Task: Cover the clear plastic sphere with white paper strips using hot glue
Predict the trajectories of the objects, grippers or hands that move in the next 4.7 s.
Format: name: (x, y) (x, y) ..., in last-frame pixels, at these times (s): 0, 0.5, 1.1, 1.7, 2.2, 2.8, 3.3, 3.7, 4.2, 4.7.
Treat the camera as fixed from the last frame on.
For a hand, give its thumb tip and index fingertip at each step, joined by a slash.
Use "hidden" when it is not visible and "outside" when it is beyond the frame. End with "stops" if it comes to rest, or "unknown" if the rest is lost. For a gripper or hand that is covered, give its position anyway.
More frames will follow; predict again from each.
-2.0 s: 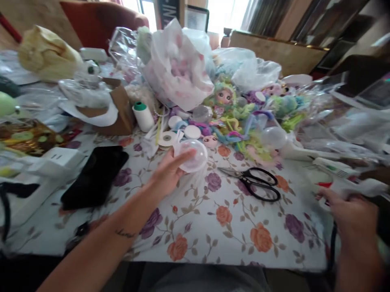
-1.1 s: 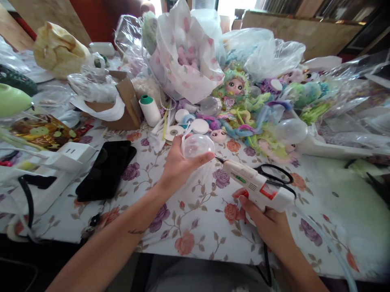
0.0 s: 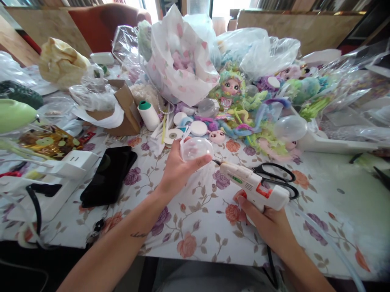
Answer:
clear plastic sphere with white strip: (197, 151) (198, 150) (198, 151) (198, 151) (198, 151) (197, 150) (207, 158) (217, 168) stops
white hot glue gun: (255, 187) (255, 186) (256, 186) (256, 187) (256, 187) (254, 187) (286, 160) (261, 151) stops
left hand: (211, 153)/(192, 141) (211, 155)/(193, 141) (211, 155)/(193, 140) (212, 154)/(193, 141) (212, 154)/(193, 141) (211, 152)/(192, 140) (199, 143)/(198, 143) (216, 163)/(216, 151) (225, 187)/(220, 152) (223, 186)/(222, 151)
right hand: (239, 195)/(239, 211) (240, 194)/(240, 215) (241, 195)/(241, 214) (241, 195)/(242, 216) (241, 195)/(241, 214) (239, 195)/(237, 204) (256, 167)/(252, 165) (228, 165)/(234, 164) (231, 167)/(238, 162) (231, 167)/(238, 164)

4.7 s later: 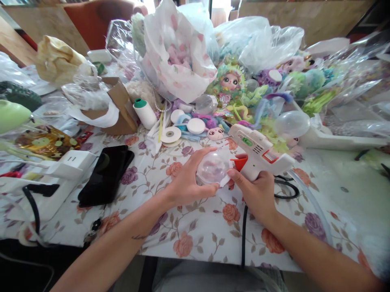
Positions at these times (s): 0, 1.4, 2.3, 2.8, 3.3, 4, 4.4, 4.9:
clear plastic sphere with white strip: (213, 169) (213, 169) (212, 170) (211, 169) (211, 169) (216, 164) (217, 161) (216, 161)
white hot glue gun: (258, 152) (256, 153) (254, 154) (253, 156) (253, 156) (264, 153) (268, 152) (268, 153)
left hand: (219, 186)/(218, 149) (218, 183)/(216, 151) (214, 177)/(213, 154) (212, 171)/(213, 155) (205, 156)/(213, 154) (218, 176)/(218, 146) (217, 165)/(213, 144) (223, 178)/(211, 141)
right hand: (228, 167)/(235, 163) (227, 168)/(235, 162) (223, 171)/(231, 164) (220, 172)/(230, 164) (220, 171)/(229, 165) (229, 167)/(236, 165) stops

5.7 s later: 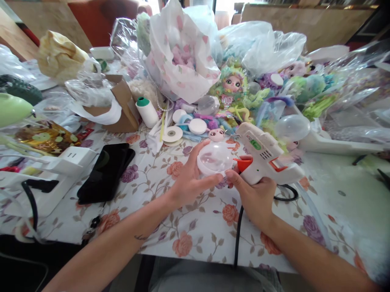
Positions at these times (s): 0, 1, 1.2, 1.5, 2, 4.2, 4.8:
clear plastic sphere with white strip: (215, 161) (213, 157) (214, 159) (220, 165) (216, 163) (204, 152) (205, 149)
white hot glue gun: (267, 156) (269, 155) (269, 155) (272, 155) (268, 156) hidden (352, 175)
black-handled scissors: (285, 192) (285, 192) (285, 192) (285, 192) (285, 192) (285, 192) (257, 175)
left hand: (224, 175)/(211, 141) (206, 154)/(208, 147) (204, 152)/(213, 149) (210, 154)/(221, 152) (221, 167)/(214, 149) (197, 145)/(206, 140) (195, 143)/(205, 139)
right hand: (228, 168)/(236, 163) (235, 165)/(239, 161) (235, 165)/(239, 167) (232, 167)/(240, 168) (229, 168)/(238, 174) unknown

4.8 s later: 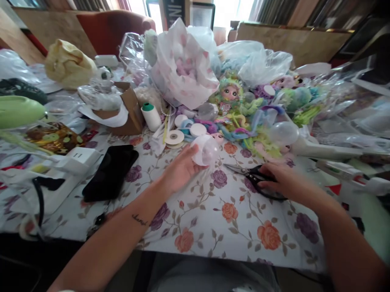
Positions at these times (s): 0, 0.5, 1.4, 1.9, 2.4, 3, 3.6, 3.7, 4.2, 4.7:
clear plastic sphere with white strip: (206, 151) (201, 149) (205, 151) (206, 151) (201, 152) (202, 154) (201, 155) stops
black-handled scissors: (253, 176) (249, 177) (238, 178) stops
left hand: (197, 145)/(206, 142) (196, 145)/(197, 132) (204, 152)/(201, 137) (205, 152)/(201, 138) (207, 148)/(200, 141) (211, 149)/(202, 144) (210, 151)/(200, 145) (210, 152)/(200, 144) stops

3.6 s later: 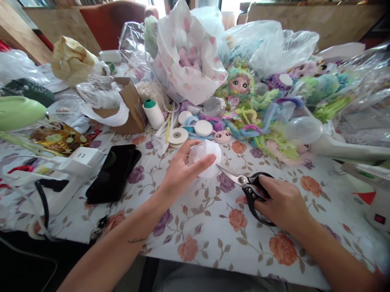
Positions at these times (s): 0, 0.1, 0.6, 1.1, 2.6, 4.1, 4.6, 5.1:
black-handled scissors: (249, 186) (249, 186) (249, 186) (250, 187) (258, 193) hidden (257, 199) (256, 195)
left hand: (217, 154)/(205, 145) (216, 154)/(205, 144) (214, 156)/(201, 143) (214, 156)/(203, 145) (220, 166)/(206, 142) (223, 169)/(209, 137) stops
right hand: (253, 189)/(266, 199) (254, 189)/(266, 199) (255, 191)/(265, 198) (254, 193)/(266, 200) (248, 207)/(264, 210) unknown

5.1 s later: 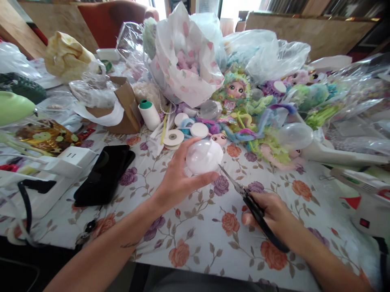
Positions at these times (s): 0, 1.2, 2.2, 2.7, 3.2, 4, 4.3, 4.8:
black-handled scissors: (249, 200) (246, 193) (246, 191) (246, 191) (248, 193) (246, 191) (245, 190) (247, 193)
left hand: (217, 175)/(202, 141) (217, 174)/(194, 142) (219, 176)/(193, 148) (220, 177)/(192, 149) (221, 179)/(192, 151) stops
right hand: (240, 214)/(259, 218) (248, 202)/(259, 209) (253, 197)/(263, 208) (255, 198)/(263, 209) (257, 196)/(262, 211) (247, 193)/(259, 206) (247, 193)/(258, 206) (257, 198)/(262, 210)

